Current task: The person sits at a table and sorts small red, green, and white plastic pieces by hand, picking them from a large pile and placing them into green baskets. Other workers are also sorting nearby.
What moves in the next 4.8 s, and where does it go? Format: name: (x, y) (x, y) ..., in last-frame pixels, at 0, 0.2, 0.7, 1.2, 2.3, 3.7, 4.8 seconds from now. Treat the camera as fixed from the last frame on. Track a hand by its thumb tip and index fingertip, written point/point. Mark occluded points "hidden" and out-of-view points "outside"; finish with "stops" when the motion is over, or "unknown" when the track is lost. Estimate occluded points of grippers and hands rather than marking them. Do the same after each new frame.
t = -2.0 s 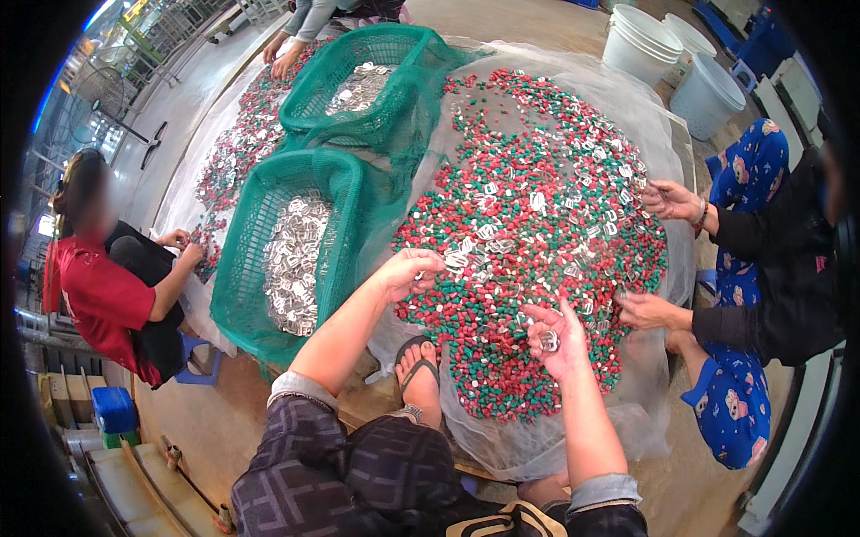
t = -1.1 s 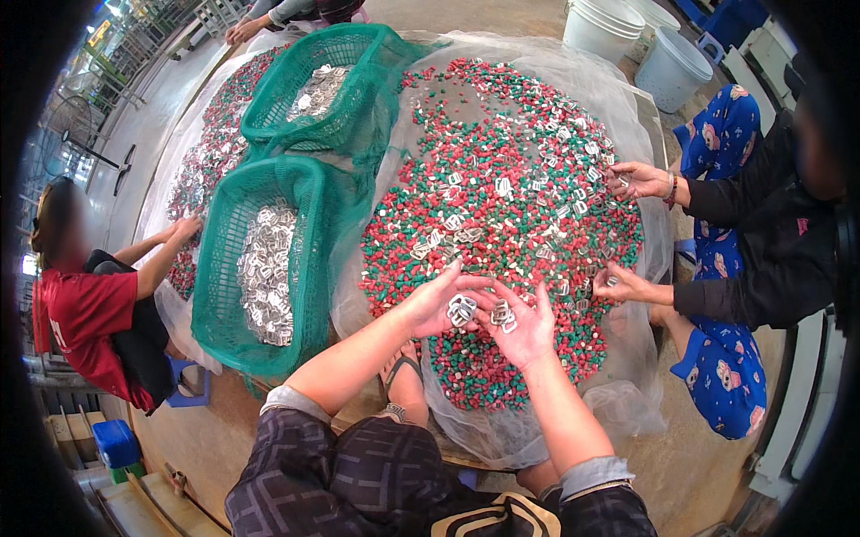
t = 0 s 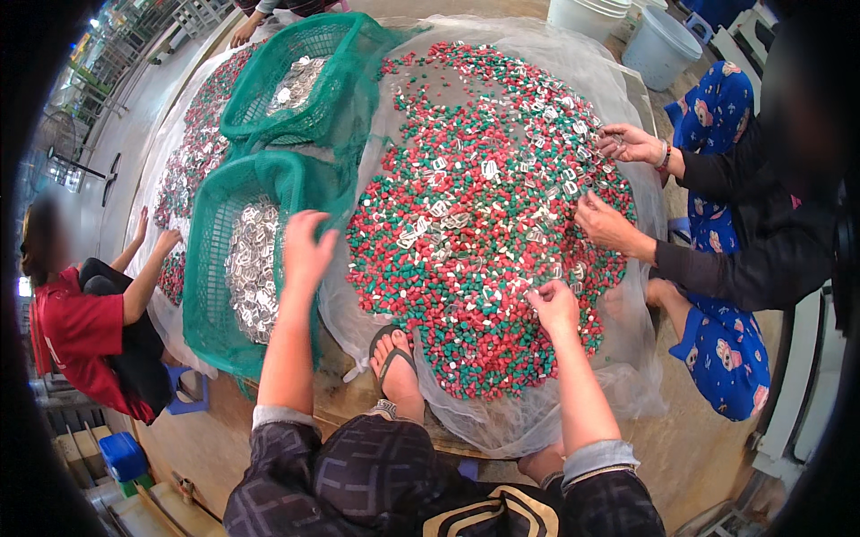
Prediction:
bunch of silver metal buckles: hidden hidden (472, 294) hidden (463, 256) (433, 282) (442, 305)
left hand: (331, 236)/(323, 217) (398, 231)/(399, 203) (454, 304)/(478, 277) (463, 236)/(481, 216) (461, 259)/(464, 247) (454, 293)/(440, 288) (443, 315)/(447, 296)
right hand: (533, 295)/(545, 291) (525, 303)/(538, 300) (538, 298)/(545, 297) (554, 289)/(556, 277) (526, 325)/(539, 319) (485, 332)/(492, 320) (491, 306)/(494, 310)

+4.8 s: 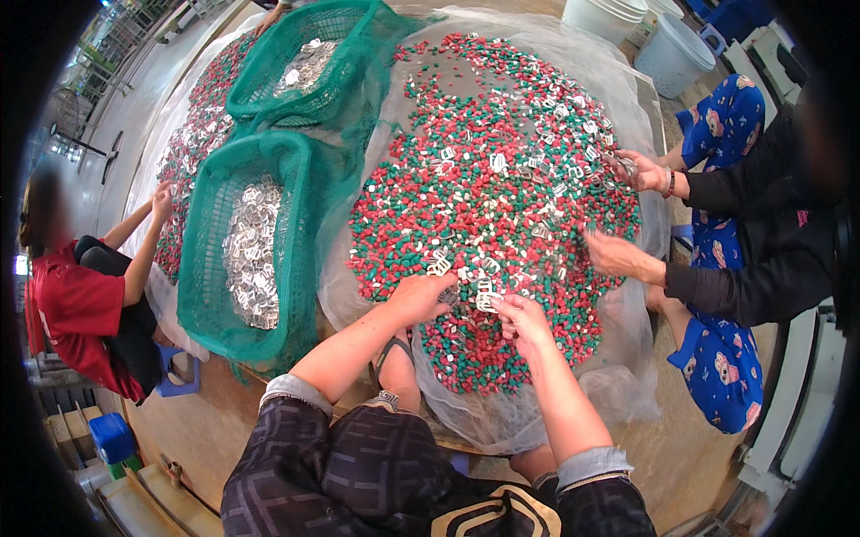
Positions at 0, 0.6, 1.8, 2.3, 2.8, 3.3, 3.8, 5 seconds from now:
bunch of silver metal buckles: (445, 297) (462, 289) (444, 316) (422, 320) (400, 311) hidden hidden hidden
left hand: (445, 306)/(450, 288) (460, 284)/(465, 277) (446, 288)/(457, 300) (426, 297)/(438, 306) (402, 283)/(411, 288) (259, 101)/(295, 105) (405, 237)/(408, 232) (459, 350)/(461, 338)
right hand: (495, 300)/(498, 305) (492, 293)/(493, 290) (484, 286)/(483, 285) (496, 289)/(494, 288) (512, 287)/(511, 290) (519, 283)/(518, 285) (520, 285)/(518, 289) (483, 323)/(482, 345)

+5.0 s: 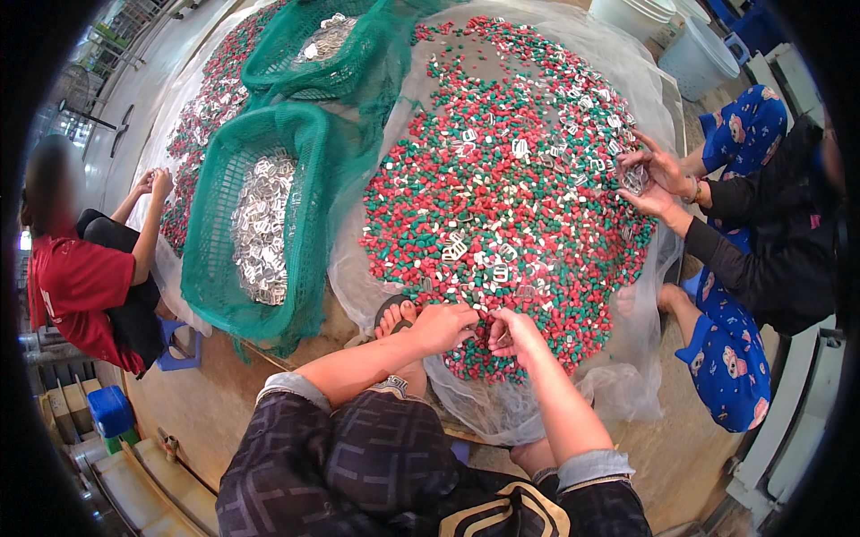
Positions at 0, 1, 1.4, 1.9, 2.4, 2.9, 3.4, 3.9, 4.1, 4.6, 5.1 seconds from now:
bunch of silver metal buckles: hidden (547, 291) (533, 296) (533, 303) (566, 303) (543, 312) (520, 309) (543, 307) (545, 311) (531, 309) (527, 308)
left hand: (469, 336)/(471, 324) (479, 283)/(479, 264) (489, 282)/(491, 262) (515, 287)/(517, 277) (496, 259)/(496, 249) (477, 268)/(487, 252) (493, 288)/(494, 278) (461, 307)/(457, 294) (469, 303)/(453, 295) (459, 298)/(448, 289) (437, 244)/(442, 239)
right hand: (495, 310)/(493, 332) (537, 280)/(539, 284) (525, 295)/(534, 295) (541, 287)/(532, 290) (573, 282)/(560, 283) (545, 280)/(535, 291) (512, 287)/(509, 287) (540, 292)/(543, 289) (543, 289)/(541, 289) (546, 276)/(518, 289) (544, 277)/(510, 286)

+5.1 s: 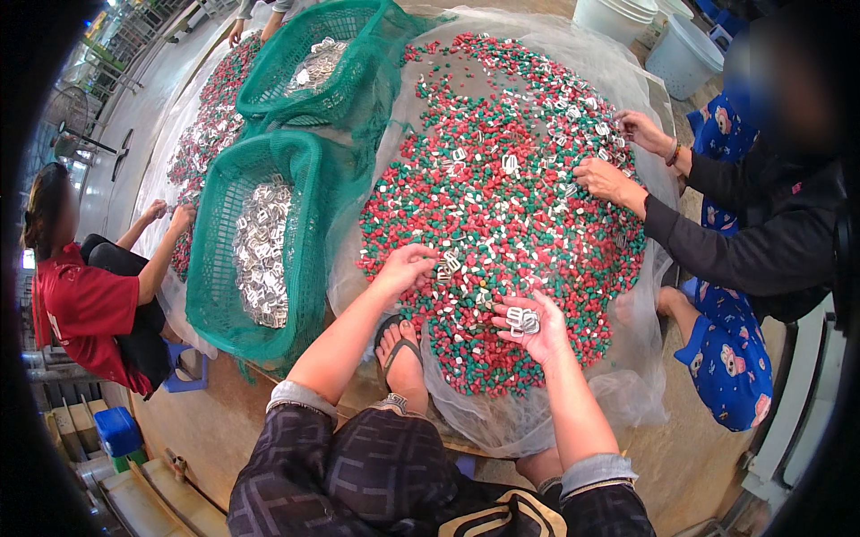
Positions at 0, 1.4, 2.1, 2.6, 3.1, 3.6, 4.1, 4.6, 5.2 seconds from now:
bunch of silver metal buckles: (523, 321) (510, 328) (508, 327) (508, 326) (495, 325) (501, 331) (502, 337) (492, 340) (500, 333)
left hand: (431, 263)/(436, 258) (448, 279)/(445, 270) (430, 264)/(429, 246) (434, 263)/(429, 251) (478, 311)/(480, 297) (484, 283)/(482, 274) (452, 313)/(453, 300) (456, 245)/(454, 229) (451, 258)/(460, 240)
right hand: (538, 290)/(505, 300) (509, 302)/(495, 311) (507, 303)/(493, 314) (518, 296)/(491, 308) (509, 299)/(483, 309) (504, 304)/(487, 312) (499, 307)/(490, 315) (489, 312)/(482, 321) (501, 305)/(492, 316)

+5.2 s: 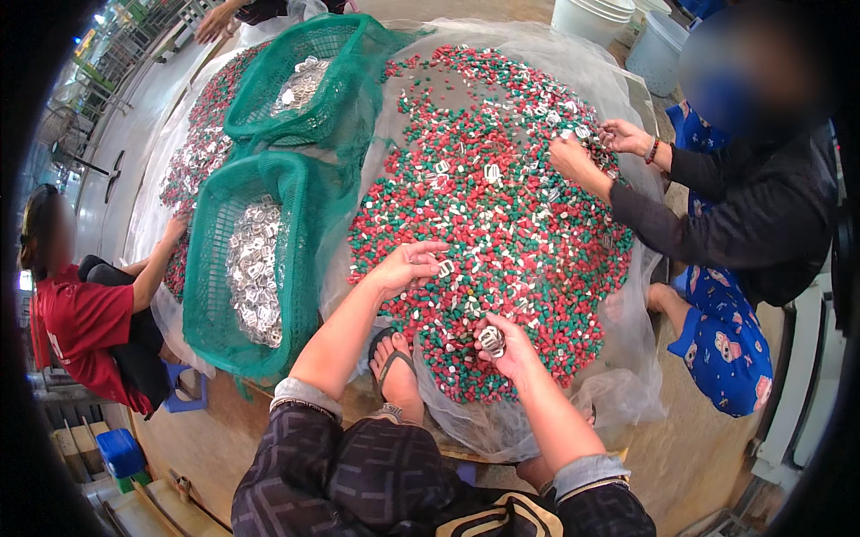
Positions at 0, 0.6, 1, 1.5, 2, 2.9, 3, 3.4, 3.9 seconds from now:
bunch of silver metal buckles: (492, 341) (486, 345) (488, 338) (416, 303) (341, 263) hidden hidden hidden hidden
left hand: (439, 270)/(447, 251) (427, 269)/(432, 269) (288, 99)/(311, 109) (445, 281)/(481, 274) (319, 233)/(344, 231) (480, 328)/(501, 312) (467, 335)/(484, 325) (479, 276)/(496, 263) (481, 304)/(489, 289)
right hand: (491, 314)/(483, 324) (482, 324)/(478, 326) (481, 320)/(474, 313) (439, 326)/(455, 284) (517, 293)/(533, 268) (521, 312)/(541, 318) (535, 304)/(553, 316) (538, 290)/(553, 303) (530, 300)/(541, 296)

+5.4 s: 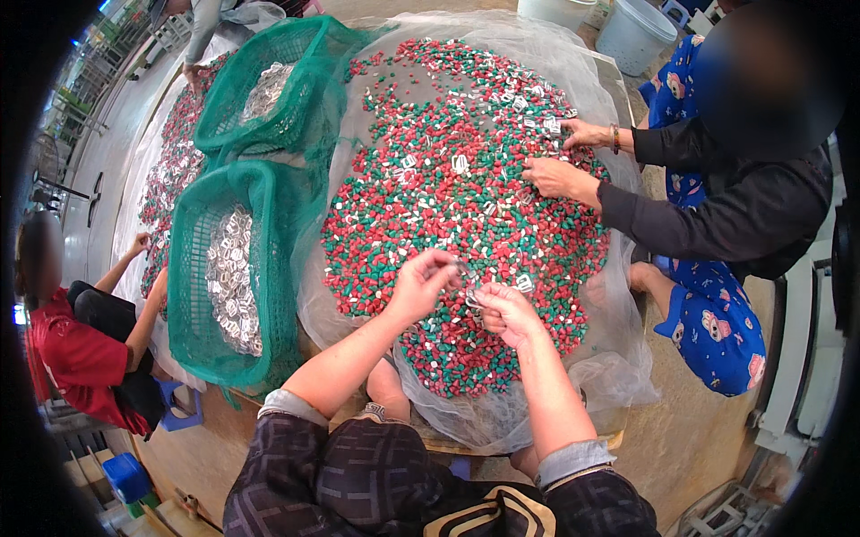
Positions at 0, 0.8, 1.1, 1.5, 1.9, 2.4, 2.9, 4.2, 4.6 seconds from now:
bunch of silver metal buckles: (474, 301) (525, 285) (545, 277) (520, 282) (509, 284) (528, 281) (511, 289) (521, 288) (520, 301)
bunch of silver metal buckles: (457, 273) (492, 288) (484, 298) (473, 312) (437, 241) (440, 276) (401, 289) (401, 323) (443, 283)
left hand: (453, 270)/(453, 263) (492, 300)/(493, 283) (483, 304)/(478, 296) (468, 320)/(467, 307) (435, 242)/(435, 235) (446, 279)/(444, 281) (406, 293)/(405, 287) (409, 330)/(405, 317) (443, 293)/(443, 278)
right hand: (478, 291)/(481, 298) (534, 287)/(532, 292) (553, 276)/(547, 278) (522, 283)/(524, 285) (512, 284)/(514, 286) (535, 275)/(533, 283) (512, 282)/(516, 293) (516, 291)/(528, 285) (520, 293)/(524, 291)

